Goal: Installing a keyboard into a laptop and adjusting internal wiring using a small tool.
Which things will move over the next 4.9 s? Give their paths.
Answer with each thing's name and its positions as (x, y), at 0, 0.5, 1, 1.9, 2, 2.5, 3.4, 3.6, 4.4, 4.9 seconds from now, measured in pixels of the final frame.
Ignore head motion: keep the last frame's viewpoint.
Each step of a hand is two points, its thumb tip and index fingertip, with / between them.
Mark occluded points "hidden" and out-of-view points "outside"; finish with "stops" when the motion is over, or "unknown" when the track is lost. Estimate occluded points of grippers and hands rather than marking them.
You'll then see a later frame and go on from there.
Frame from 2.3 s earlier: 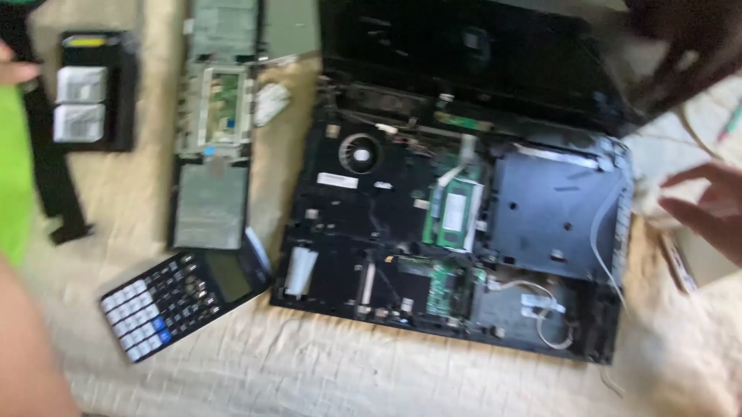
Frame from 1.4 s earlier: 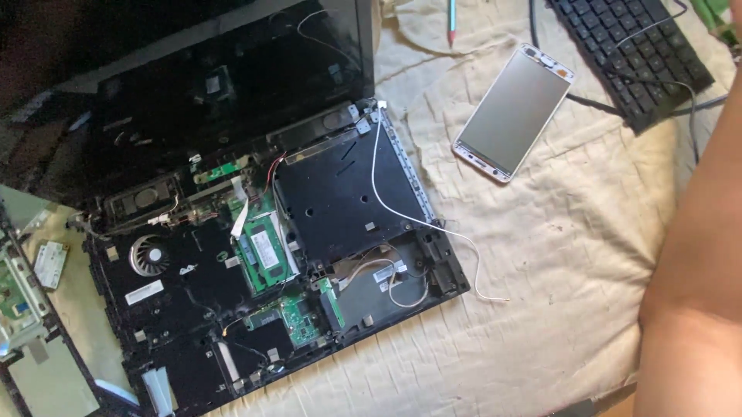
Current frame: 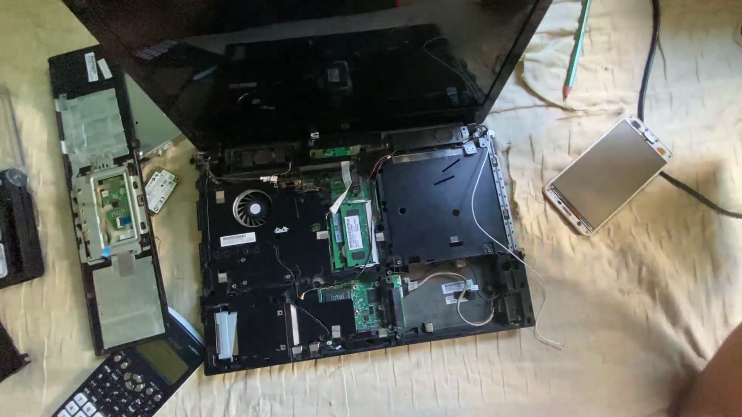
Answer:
black laptop keyboard: hidden hidden (608, 140) (468, 100) (417, 148) (377, 196) stops
small white screwdriver: hidden hidden hidden (597, 143) (592, 139) (572, 125) (535, 166) stops

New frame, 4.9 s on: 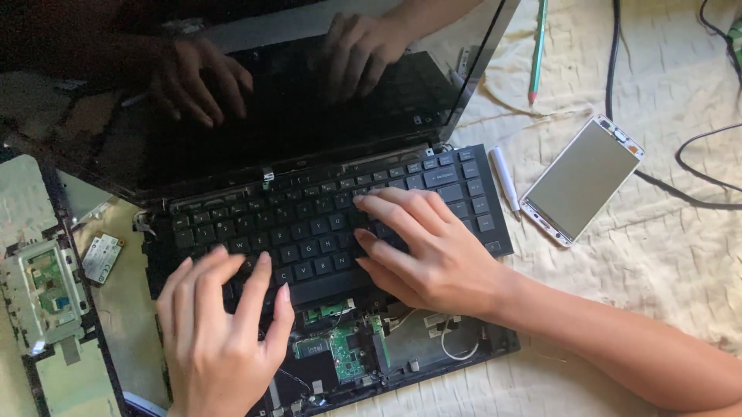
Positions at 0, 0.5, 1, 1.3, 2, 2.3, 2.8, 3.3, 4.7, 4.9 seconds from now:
left hand: (279, 285)/(269, 256) (302, 295)/(297, 255) (277, 292)/(283, 281) (273, 305)/(312, 265) (316, 315)/(303, 257) (316, 310)/(291, 259) (302, 291)/(309, 271) unknown
right hand: (359, 258)/(356, 234) (355, 273)/(348, 239) (358, 272)/(340, 240) (358, 275)/(338, 238) (346, 277)/(343, 200) (348, 284)/(329, 225) (374, 247)/(352, 230) (383, 253)/(336, 238) (361, 290)/(349, 245) (367, 274)/(336, 250)

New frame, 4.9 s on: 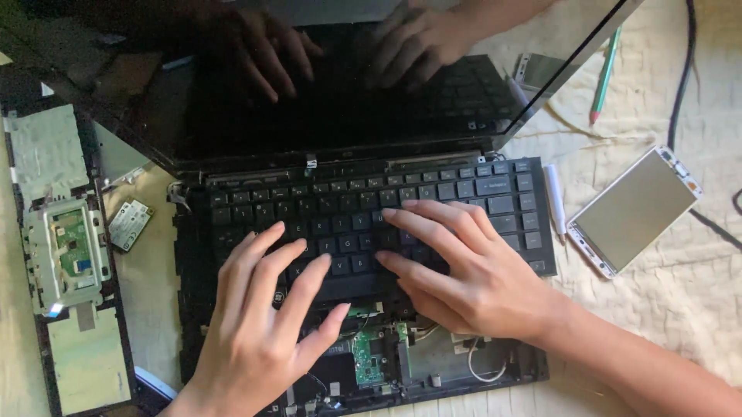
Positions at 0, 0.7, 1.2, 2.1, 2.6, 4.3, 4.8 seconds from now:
left hand: (344, 304)/(323, 267) (316, 274)/(285, 239) (331, 287)/(317, 256) (312, 278)/(316, 240) (341, 298)/(324, 252) unknown
right hand: (405, 282)/(378, 254) (402, 271)/(387, 235) (414, 264)/(393, 241) (398, 301)/(389, 258) (386, 320)/(372, 285) (390, 298)/(385, 266) (383, 301)/(361, 251)

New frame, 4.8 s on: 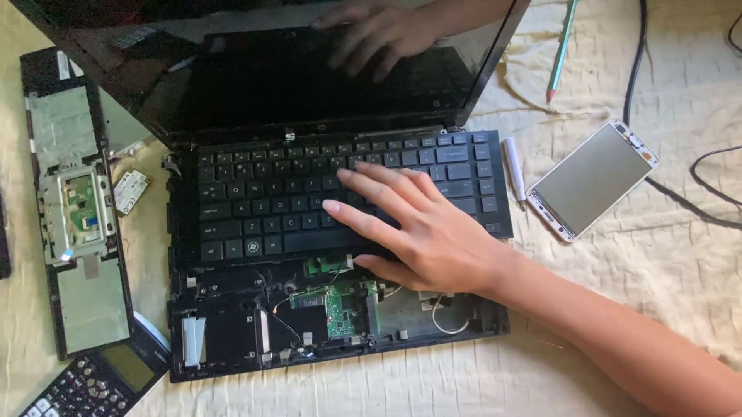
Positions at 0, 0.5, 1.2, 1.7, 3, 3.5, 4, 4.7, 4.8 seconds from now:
right hand: (354, 260)/(329, 206) (357, 263)/(331, 209) (359, 267)/(339, 221) (358, 267)/(350, 229) (356, 273)/(347, 228) (358, 252)/(356, 217) (357, 260)/(351, 198) (354, 264)/(345, 218) (352, 264)/(347, 221)

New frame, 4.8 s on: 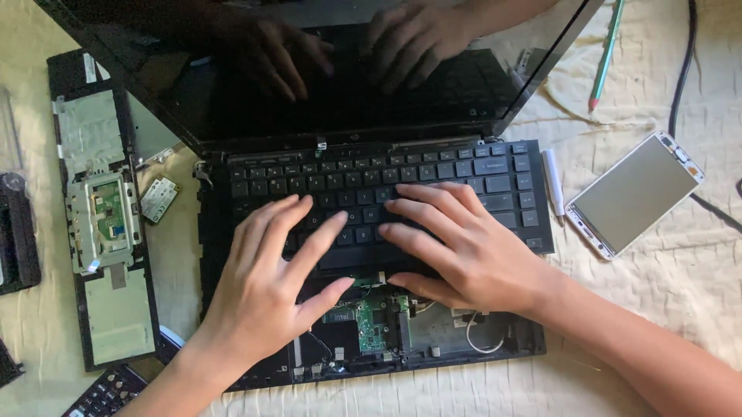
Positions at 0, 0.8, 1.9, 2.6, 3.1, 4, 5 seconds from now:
left hand: (348, 275)/(333, 226) (354, 285)/(313, 212) (335, 259)/(300, 214) (329, 262)/(322, 210) (311, 242)/(285, 213) (334, 260)/(313, 218) (319, 271)/(326, 228)
right hand: (388, 282)/(383, 236) (389, 288)/(386, 224) (395, 260)/(399, 227) (392, 261)/(387, 206) (394, 264)/(392, 217) (390, 265)/(386, 223) (395, 254)/(388, 214)

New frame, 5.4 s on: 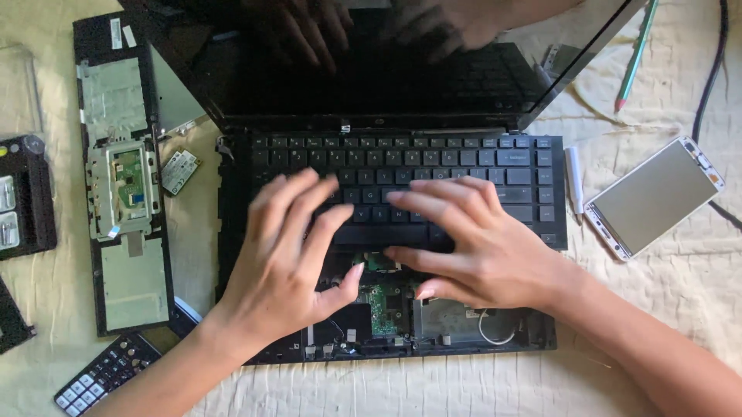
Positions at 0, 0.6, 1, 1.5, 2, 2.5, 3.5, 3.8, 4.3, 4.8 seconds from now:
left hand: (362, 263)/(345, 202) (364, 258)/(343, 203) (367, 262)/(363, 210) (375, 270)/(352, 202) (363, 250)/(351, 209) (358, 245)/(349, 206) (370, 260)/(365, 200) (384, 272)/(338, 205) (378, 262)/(348, 203) (373, 259)/(346, 200)
right hand: (419, 292)/(391, 244) (413, 277)/(401, 224) (414, 242)/(422, 215) (411, 273)/(407, 229) (419, 256)/(415, 214) (417, 251)/(412, 201) (406, 260)/(408, 198) (411, 301)/(400, 246) (412, 253)/(403, 204) (409, 296)/(385, 238)

